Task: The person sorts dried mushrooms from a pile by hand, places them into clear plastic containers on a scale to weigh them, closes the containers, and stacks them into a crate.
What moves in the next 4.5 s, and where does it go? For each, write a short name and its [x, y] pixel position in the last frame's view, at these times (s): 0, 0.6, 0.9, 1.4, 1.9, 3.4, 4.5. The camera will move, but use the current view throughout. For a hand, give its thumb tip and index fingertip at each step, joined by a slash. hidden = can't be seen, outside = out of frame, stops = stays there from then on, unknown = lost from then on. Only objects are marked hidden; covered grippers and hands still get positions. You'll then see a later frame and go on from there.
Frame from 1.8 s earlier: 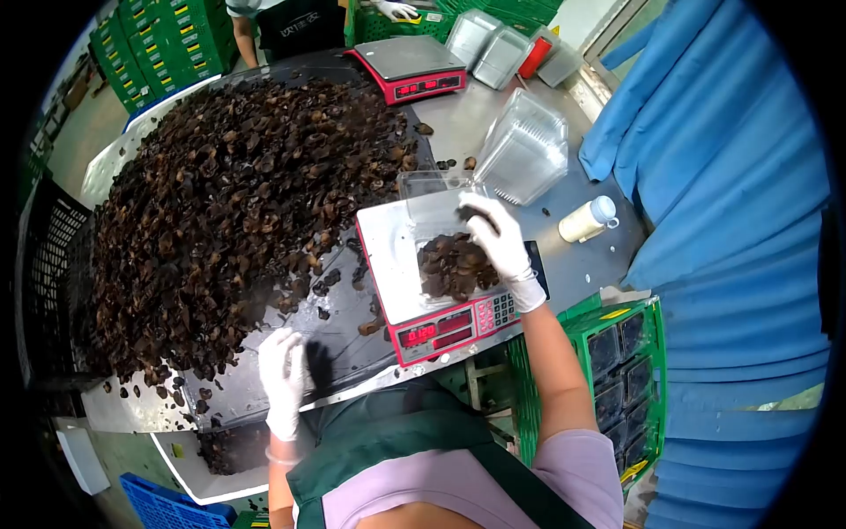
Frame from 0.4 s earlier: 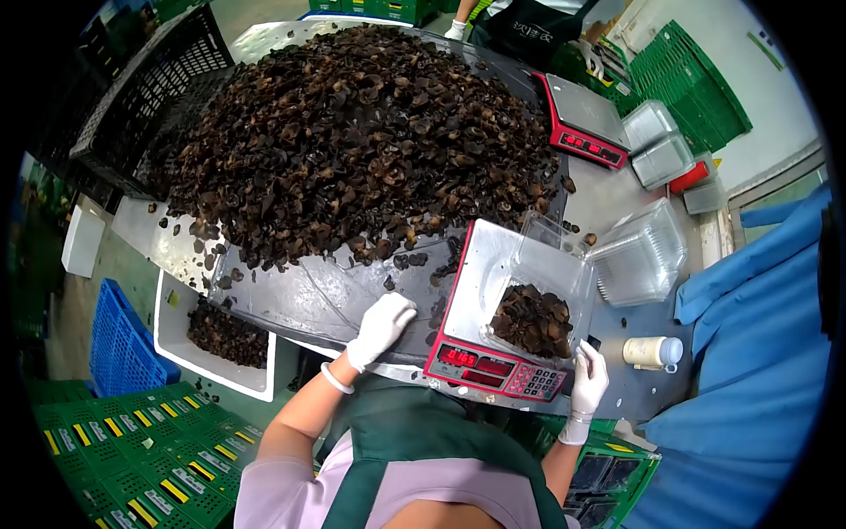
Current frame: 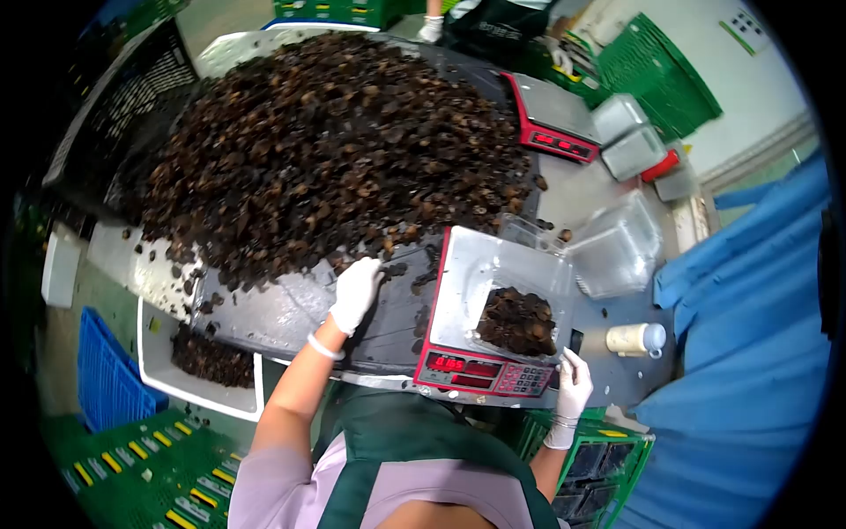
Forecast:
clear plastic clamshell container: [522, 304] [522, 304] [523, 301] [512, 317] [514, 319] [618, 485] hidden
left hand: [381, 275]/[378, 270] [479, 309]/[485, 289] [463, 329]/[466, 307] [463, 341]/[466, 336] [466, 345]/[467, 340] [519, 475]/[526, 473] [337, 398]/[342, 387]
right hand: [563, 363]/[566, 352] [576, 332]/[582, 319] [574, 290]/[580, 274] [536, 359]/[524, 362] [538, 356]/[525, 360] [615, 502]/[622, 496] [626, 264]/[633, 268]

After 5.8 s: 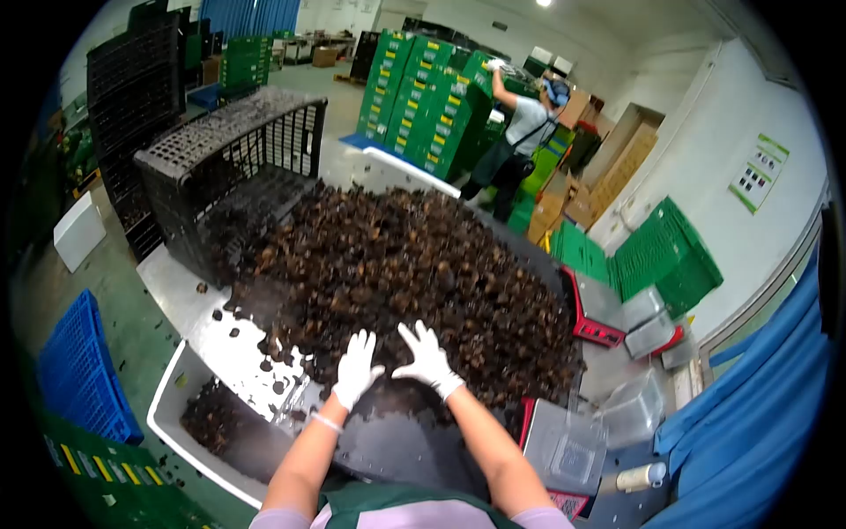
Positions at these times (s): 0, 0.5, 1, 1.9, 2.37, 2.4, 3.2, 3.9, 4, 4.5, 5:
dried mushroom piece: hidden hidden hidden [400, 463] [394, 441] [385, 440] [373, 444] hidden hidden hidden hidden
left hand: [381, 372]/[371, 334] [409, 405]/[416, 387] [393, 463]/[401, 449] [381, 456]/[379, 442] [385, 443]/[385, 435] [376, 440]/[376, 433] [356, 437]/[364, 433] [276, 438]/[271, 423] [343, 448]/[344, 440] [404, 469]/[410, 457] [416, 473]/[424, 458]
right hand: [395, 376]/[402, 326] [431, 407]/[429, 380] [457, 475]/[460, 455] [463, 457]/[466, 453] [467, 432]/[463, 429] [471, 430]/[465, 426] [434, 442]/[421, 439] [465, 461]/[464, 453] [466, 462]/[473, 450] [445, 483]/[449, 469] [445, 467]/[464, 436]

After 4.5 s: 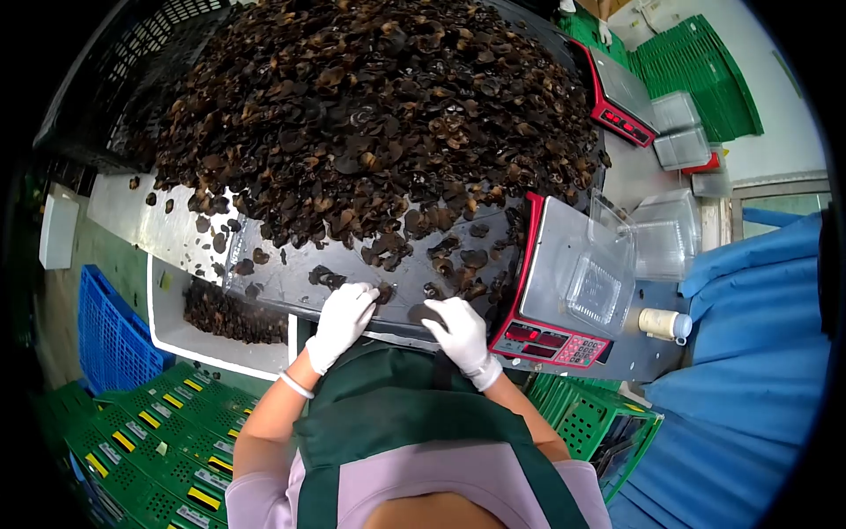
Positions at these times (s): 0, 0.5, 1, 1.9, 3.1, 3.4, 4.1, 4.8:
handful of dried mushrooms: [456, 275] [444, 273] [448, 273] [631, 293] [595, 293] stops
left hand: [373, 308]/[377, 291] [393, 309]/[397, 288] [381, 281]/[382, 266] [617, 279]/[625, 264] [314, 300]/[302, 271] [310, 283]/[299, 256] [340, 255]/[340, 231] [286, 259]/[301, 245]
right hand: [425, 323]/[428, 304] [428, 297]/[448, 252] [447, 277]/[447, 263] [644, 287]/[638, 274] [399, 322]/[385, 295] [431, 297]/[432, 281] [394, 247]/[398, 244] [533, 283]/[523, 253]

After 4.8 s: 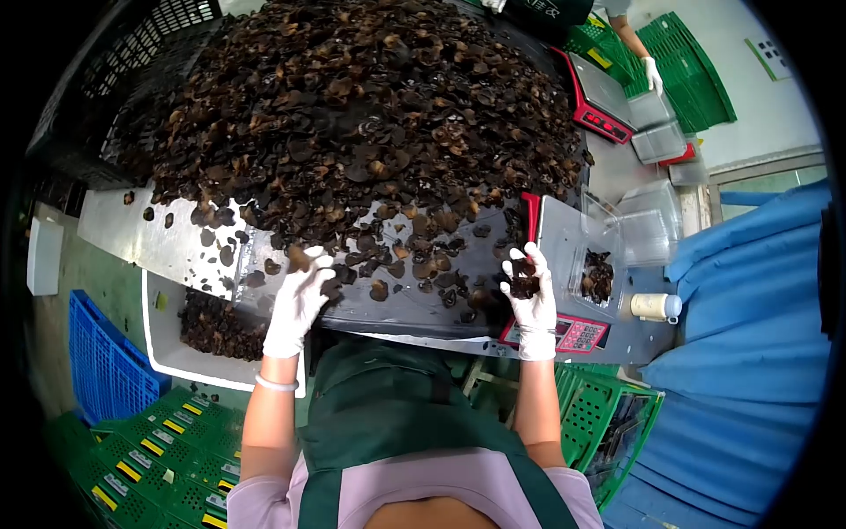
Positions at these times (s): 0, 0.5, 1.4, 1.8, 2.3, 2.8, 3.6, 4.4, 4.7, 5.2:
large handful of dried mushrooms: hidden hidden hidden hidden hidden hidden [362, 176] [476, 219] [564, 240] [623, 276]
left hand: [305, 266]/[318, 252] [407, 278]/[407, 266] [333, 270]/[342, 266] [420, 226]/[428, 206] [398, 245]/[396, 230] [350, 171]/[343, 158] [342, 176]/[337, 153] [422, 208]/[437, 197] [518, 212]/[533, 204] [620, 265]/[623, 253]
right hand: [544, 272]/[530, 246] [461, 278]/[466, 276] [492, 254]/[488, 253] [447, 231]/[448, 216] [433, 195]/[441, 177] [411, 181]/[415, 171] [386, 166]/[378, 148] [519, 201]/[497, 189] [598, 233]/[583, 218] [627, 277]/[626, 262]

